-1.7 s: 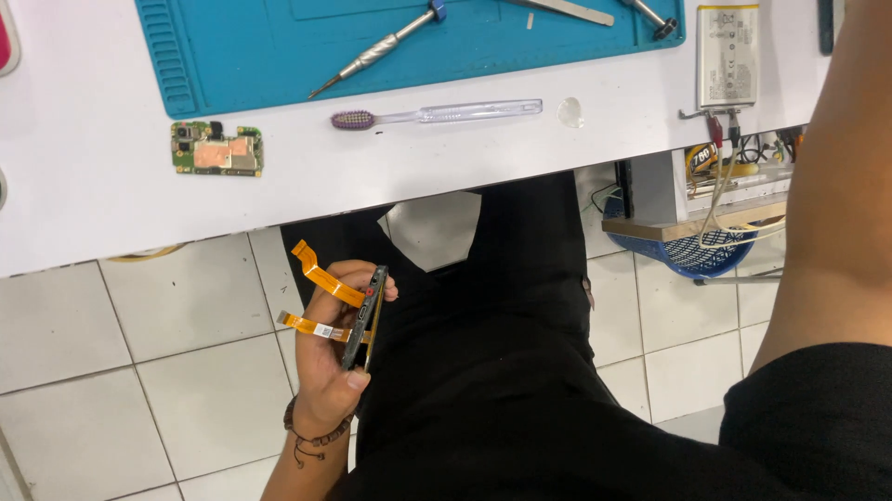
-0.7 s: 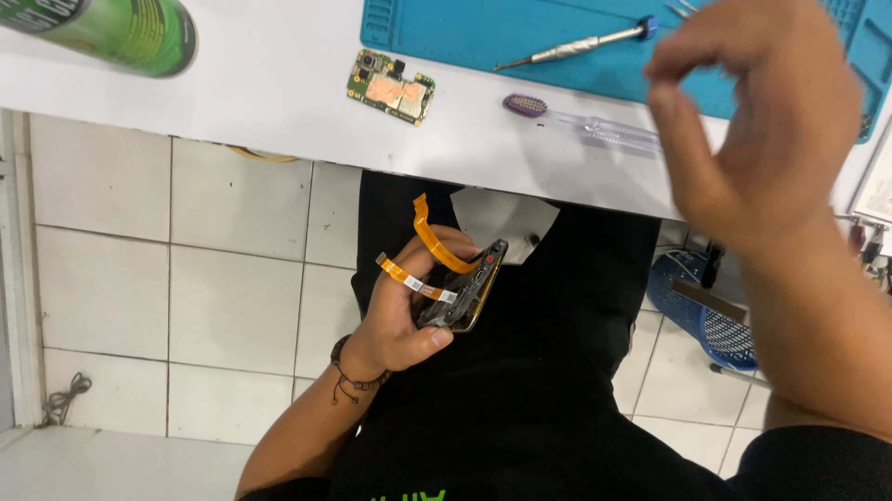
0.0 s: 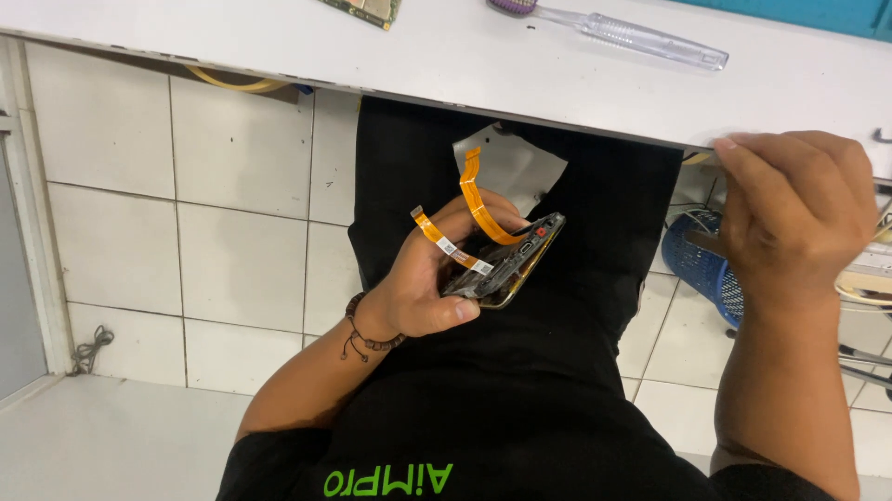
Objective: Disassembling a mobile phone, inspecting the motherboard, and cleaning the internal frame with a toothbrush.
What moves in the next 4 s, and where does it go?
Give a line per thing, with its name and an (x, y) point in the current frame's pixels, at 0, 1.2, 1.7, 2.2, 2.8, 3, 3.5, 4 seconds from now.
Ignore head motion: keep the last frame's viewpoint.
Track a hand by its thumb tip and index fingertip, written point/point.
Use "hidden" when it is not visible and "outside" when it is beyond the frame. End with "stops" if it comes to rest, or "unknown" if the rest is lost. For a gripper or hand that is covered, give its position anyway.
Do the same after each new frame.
phone mid-frame with orange ribbon cable: (502, 263) (542, 349) (509, 316) (515, 327) (504, 291) (499, 280) (473, 239) (457, 226)
phone display panel: (521, 277) (556, 361) (507, 353) (512, 363) (499, 344) (496, 333) (475, 308) (462, 297)
small translucent prying pick: (702, 150) (614, 343) (568, 322) (573, 339) (542, 313) (544, 307) (516, 315) (507, 324)
left hand: (474, 302)/(522, 229) (505, 397)/(566, 315) (488, 359)/(542, 314) (489, 370)/(543, 325) (468, 342)/(526, 305) (463, 334)/(518, 305) (441, 290)/(512, 274) (427, 279)/(503, 263)
right hand: (750, 135)/(730, 143) (630, 314)/(629, 329) (570, 304)/(572, 311) (581, 324)/(571, 326) (553, 314)/(562, 307) (545, 311)/(552, 304) (515, 318)/(523, 313) (509, 327)/(514, 325)

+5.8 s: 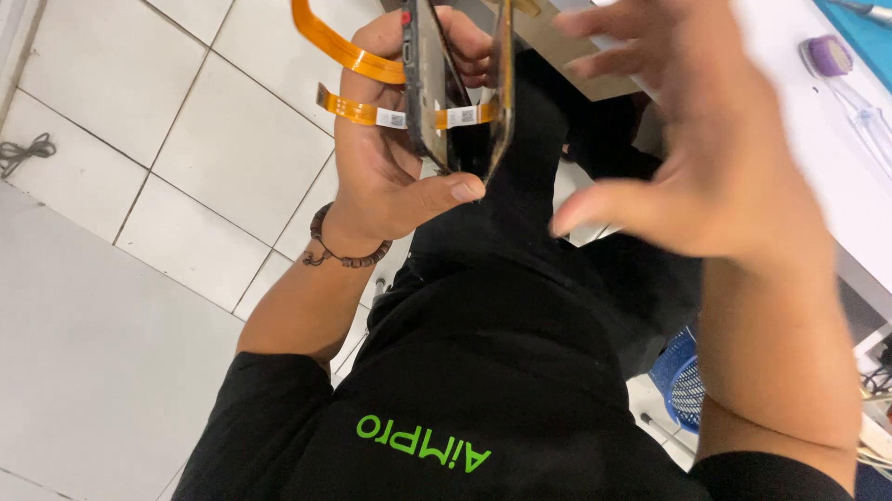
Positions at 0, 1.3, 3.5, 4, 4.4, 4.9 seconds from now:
phone mid-frame with orange ribbon cable: (429, 84) (341, 99) (459, 127) (601, 184) (577, 131) (501, 136)
phone display panel: (502, 90) (673, 124) hidden hidden hidden hidden
left hand: (474, 185)/(431, 23) (350, 207)/(351, 15) (395, 166)/(495, 65) (617, 242)/(636, 128) (488, 167)/(454, 73) (485, 143)/(462, 74)
right hand: (534, 256)/outside (626, 189)/(768, 44) outside (662, 218)/(670, 190) (651, 208)/(660, 194) (722, 12)/outside

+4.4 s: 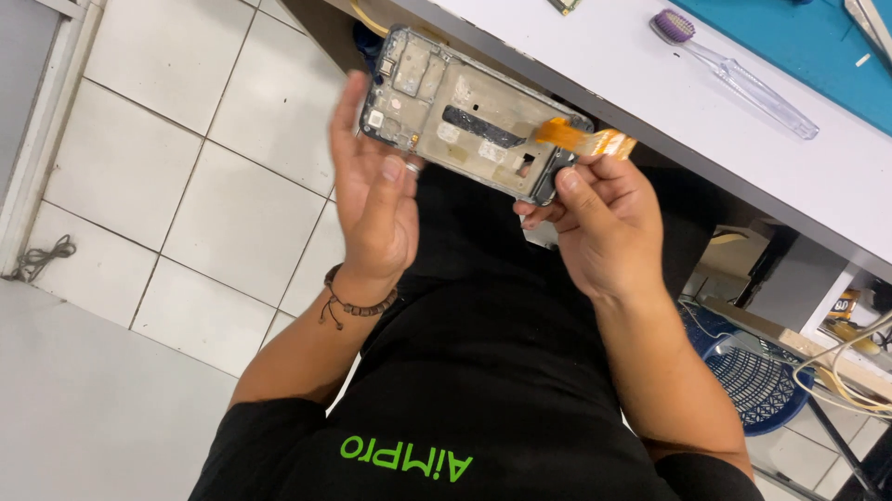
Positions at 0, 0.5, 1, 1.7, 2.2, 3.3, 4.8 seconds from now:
phone mid-frame with orange ribbon cable: (474, 122) (413, 138) (449, 173) (549, 266) (564, 257) (572, 20) (573, 17)
green phone motherboard: (564, 6) (564, 6) (577, 102) (593, 226) (743, 143) (849, 58) (849, 58)
left hand: (398, 161)/(360, 93) (398, 145)/(368, 93) (446, 173)/(420, 116) (548, 262)/(557, 187) (559, 247)/(570, 173) (590, 35)/outside unknown
right hand: (561, 179)/(568, 167) (578, 12)/outside outside (617, 237)/(645, 225) (765, 158)/(794, 158) (876, 95)/outside unknown

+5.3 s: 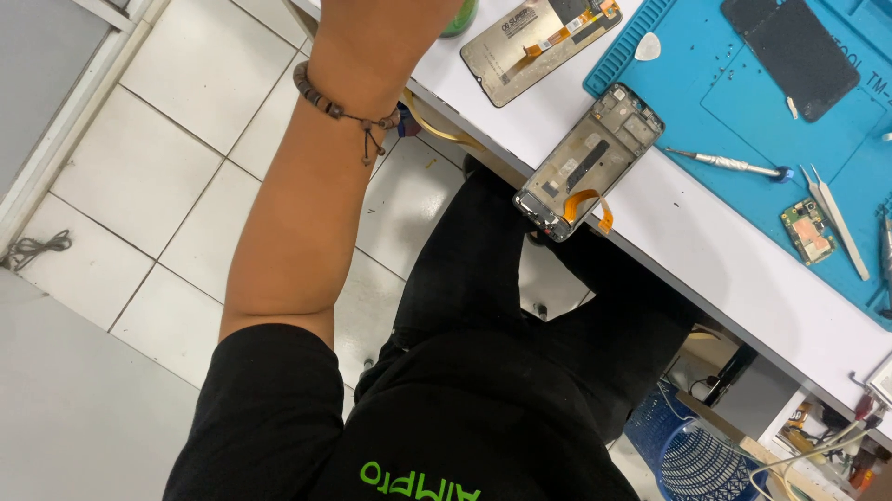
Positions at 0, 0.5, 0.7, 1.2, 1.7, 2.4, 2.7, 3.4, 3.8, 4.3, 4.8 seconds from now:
phone mid-frame with orange ribbon cable: (590, 160) (590, 160) (595, 162) (606, 193) (607, 347) (618, 357) (622, 358) (623, 358) (614, 355) (621, 360) (636, 362)
clear toothbrush with purple bristles: hidden hidden (786, 248) (761, 292) (663, 354) (679, 368) (669, 367) (682, 370) (746, 382) (722, 377) (673, 407)
left hand: (419, 19)/outside (597, 179)/(566, 108) (584, 164)/(580, 96) (598, 197)/(609, 174) (602, 338)/(575, 355) (607, 347)/(562, 359) (612, 351)/(567, 364) (610, 355)/(581, 371) (600, 359)/(598, 362) (596, 369)/(612, 365) (600, 365)/(606, 365)

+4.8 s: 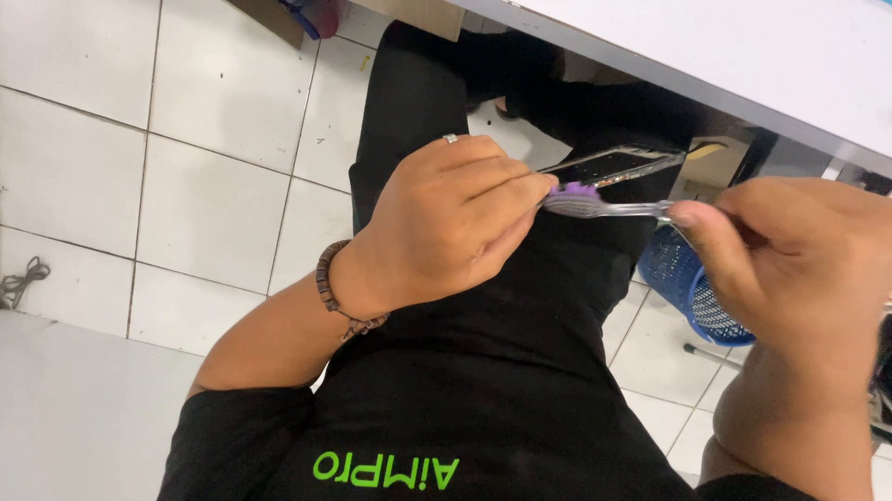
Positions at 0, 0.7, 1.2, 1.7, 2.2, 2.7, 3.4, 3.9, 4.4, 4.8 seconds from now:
phone mid-frame with orange ribbon cable: (592, 170) (579, 150) (562, 141) (579, 149) (564, 135) (570, 143) (569, 117) (575, 132) (559, 133) (563, 127)
clear toothbrush with purple bristles: (648, 210) (632, 187) (667, 154) (632, 178) (665, 144) (651, 146) (655, 121) (636, 162) (636, 158) (673, 135)
left hand: (539, 186)/(544, 182) (524, 175)/(526, 180) (513, 161)/(526, 165) (525, 160)/(530, 169) (528, 149)/(522, 170) (531, 149)/(525, 170) (532, 146)/(528, 174) (527, 143)/(539, 147) (513, 147)/(524, 153) (513, 145)/(526, 153)
right hand: (686, 197)/(733, 237) (665, 174)/(716, 236) (673, 154)/(716, 222) (682, 152)/(703, 208) (698, 143)/(704, 210) (695, 136)/(711, 211) (686, 136)/(707, 209) (664, 150)/(706, 222) (676, 141)/(721, 225) (680, 136)/(716, 221)

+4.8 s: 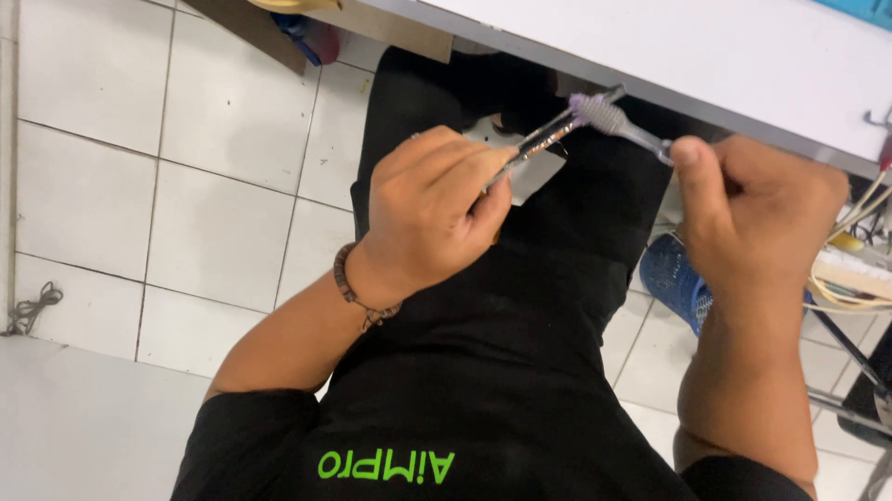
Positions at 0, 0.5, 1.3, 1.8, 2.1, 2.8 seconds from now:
phone mid-frame with orange ribbon cable: (544, 138) (551, 142) (548, 146) (554, 117) (533, 138) (539, 142)
clear toothbrush with purple bristles: (652, 143) (593, 188) (606, 182) (596, 154) (628, 144) (609, 175)
right hand: (659, 144)/(699, 223) (639, 157)/(685, 223) (646, 145)/(694, 211) (632, 152)/(676, 213) (636, 144)/(675, 210) (641, 152)/(691, 221)

